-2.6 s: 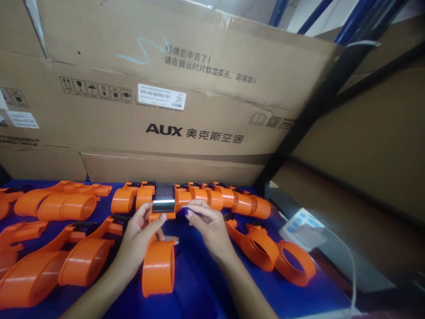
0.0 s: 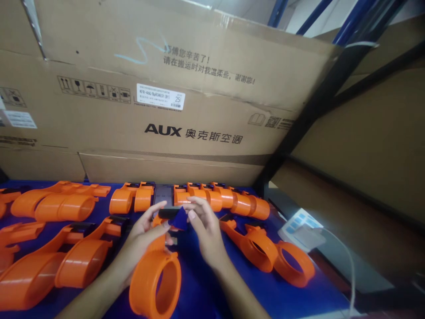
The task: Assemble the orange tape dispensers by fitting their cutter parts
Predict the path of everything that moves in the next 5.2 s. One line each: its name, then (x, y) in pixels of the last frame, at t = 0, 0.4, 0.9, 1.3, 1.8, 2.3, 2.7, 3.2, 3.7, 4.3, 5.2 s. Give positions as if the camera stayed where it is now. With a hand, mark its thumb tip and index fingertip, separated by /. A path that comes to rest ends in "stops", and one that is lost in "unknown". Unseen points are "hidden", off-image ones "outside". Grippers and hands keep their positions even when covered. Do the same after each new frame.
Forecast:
orange tape dispenser: (156, 270) (165, 277) (160, 280) (152, 265) (151, 267) (162, 271) (161, 272) (163, 266) (166, 270) (174, 260) (178, 242)
small blue side cap: (181, 218) (177, 226) (173, 226) (146, 210) (147, 210) (161, 215) (162, 216) (161, 212) (166, 218) stops
translucent blue plastic guard: hidden hidden hidden hidden hidden (182, 223) (183, 225) (197, 218) (196, 217) (188, 214) (183, 217)
left hand: (171, 220)/(167, 202) (181, 239)/(182, 214) (178, 226)/(181, 214) (147, 207)/(164, 201) (147, 207)/(168, 202) (161, 213)/(169, 205) (163, 213)/(174, 209) (160, 209)/(179, 215) (165, 215)/(173, 209) (166, 217)/(168, 205) (166, 218)/(162, 201)
right hand: (190, 211)/(187, 201) (183, 214)/(180, 206) (178, 217)/(183, 214) (183, 230)/(184, 232) (183, 244)/(179, 242) (186, 209)/(187, 200) (187, 205)/(176, 202) (196, 200)/(189, 198) (195, 201)/(190, 194) (185, 212)/(182, 198) (178, 225)/(176, 204)

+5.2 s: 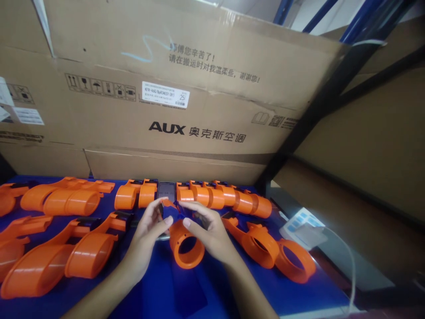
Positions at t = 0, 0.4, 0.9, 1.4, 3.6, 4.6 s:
orange tape dispenser: (183, 237) (180, 230) (163, 217) (160, 219) (77, 175) (104, 199)
orange tape dispenser: (84, 201) (84, 201) (84, 201) (84, 201) (84, 201) (73, 200)
small blue side cap: (171, 214) (168, 224) hidden hidden hidden hidden
translucent blue plastic guard: (188, 214) (189, 217) (184, 221) (182, 222) (105, 162) hidden
left hand: (171, 214)/(167, 198) (167, 221)/(164, 196) (170, 215)/(163, 197) (170, 216)/(161, 200) (79, 171)/(73, 158) (86, 188)/(87, 170)
right hand: (183, 220)/(181, 201) (182, 225)/(181, 201) (173, 233)/(181, 200) (172, 236)/(179, 201) (205, 202)/(185, 195) (220, 200)/(207, 207)

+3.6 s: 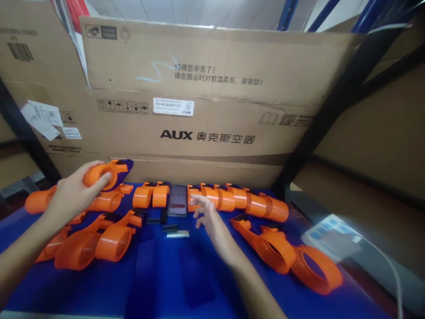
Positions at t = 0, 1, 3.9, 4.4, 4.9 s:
orange tape dispenser: (104, 175) (123, 197) stops
orange tape dispenser: (108, 200) (101, 197) hidden hidden (152, 232)
left hand: (105, 174)/(101, 164) (110, 188)/(111, 173) unknown
right hand: (211, 201)/(192, 195) (224, 199)/(213, 205) (190, 229)/(185, 226) (192, 228)/(188, 224) (191, 222)/(188, 220)

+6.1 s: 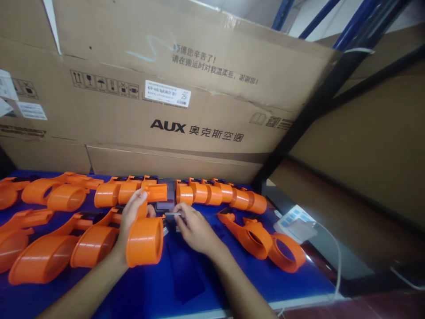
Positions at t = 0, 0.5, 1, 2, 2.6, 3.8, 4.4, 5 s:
orange tape dispenser: hidden (147, 233) (153, 240) (157, 239) (163, 244) (130, 230) (150, 235) (169, 236)
serrated metal blade: (173, 214) (182, 205) (189, 197) (190, 198) (188, 199) (154, 181) (161, 185) (165, 191)
black roller: hidden hidden hidden hidden hidden (161, 222) (177, 214) hidden
right hand: (177, 216)/(174, 216) (184, 206)/(182, 203) (191, 200)/(191, 194) (191, 201)/(189, 195) (188, 203)/(186, 197) (196, 215)/(193, 215) (182, 218)/(180, 214) (191, 210)/(190, 211)

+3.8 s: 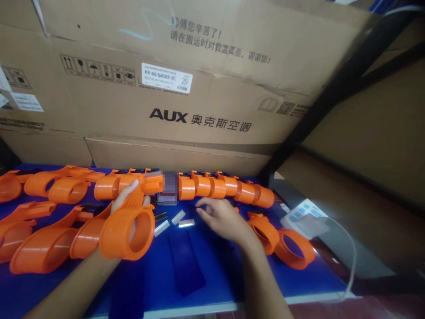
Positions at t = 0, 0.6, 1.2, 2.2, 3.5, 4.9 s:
orange tape dispenser: (129, 224) (149, 229) (169, 230) (172, 249) (164, 247) (163, 244)
serrated metal blade: (154, 175) (160, 178) (165, 184) (179, 196) (171, 193) (170, 192)
black roller: (161, 216) (177, 208) hidden (190, 203) (172, 200) (170, 198)
left hand: (140, 179)/(142, 192) (155, 187)/(153, 189) (167, 196)/(162, 186) (180, 209)/(178, 193) (176, 206)/(173, 195) (173, 204)/(171, 194)
right hand: (198, 209)/(195, 209) (183, 212)/(181, 208) (193, 204)/(192, 205) (182, 209)/(197, 198) (191, 210)/(197, 207) (198, 199)/(198, 182)

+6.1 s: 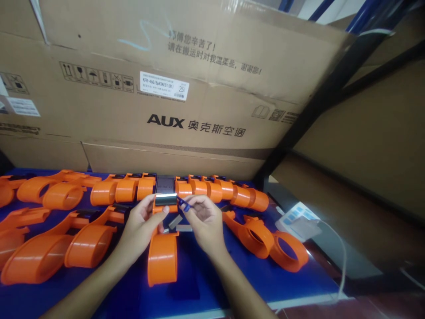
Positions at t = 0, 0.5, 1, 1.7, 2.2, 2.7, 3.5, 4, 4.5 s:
orange tape dispenser: (163, 248) (163, 247) (165, 247) (165, 262) (160, 263) (154, 245) (177, 249) (179, 252) (182, 226)
small blue side cap: (184, 205) (180, 209) (180, 210) (181, 212) (174, 213) (156, 195) (166, 206) stops
translucent blue plastic guard: (187, 274) (187, 274) (187, 274) (187, 274) (187, 274) (187, 274) hidden hidden (190, 205)
left hand: (170, 206)/(167, 197) (169, 207)/(166, 197) (172, 210)/(168, 198) (179, 220)/(181, 201) (176, 213)/(180, 204) (154, 196)/(170, 197) (165, 206)/(172, 195) (164, 207)/(170, 200) (166, 205)/(162, 192)
right hand: (184, 205)/(190, 205) (181, 211)/(184, 216) (180, 213)/(184, 220) (185, 207)/(185, 197) (178, 208)/(185, 205) (191, 230)/(191, 226) (190, 205)/(188, 205) (188, 206)/(176, 197) (187, 205)/(183, 195)

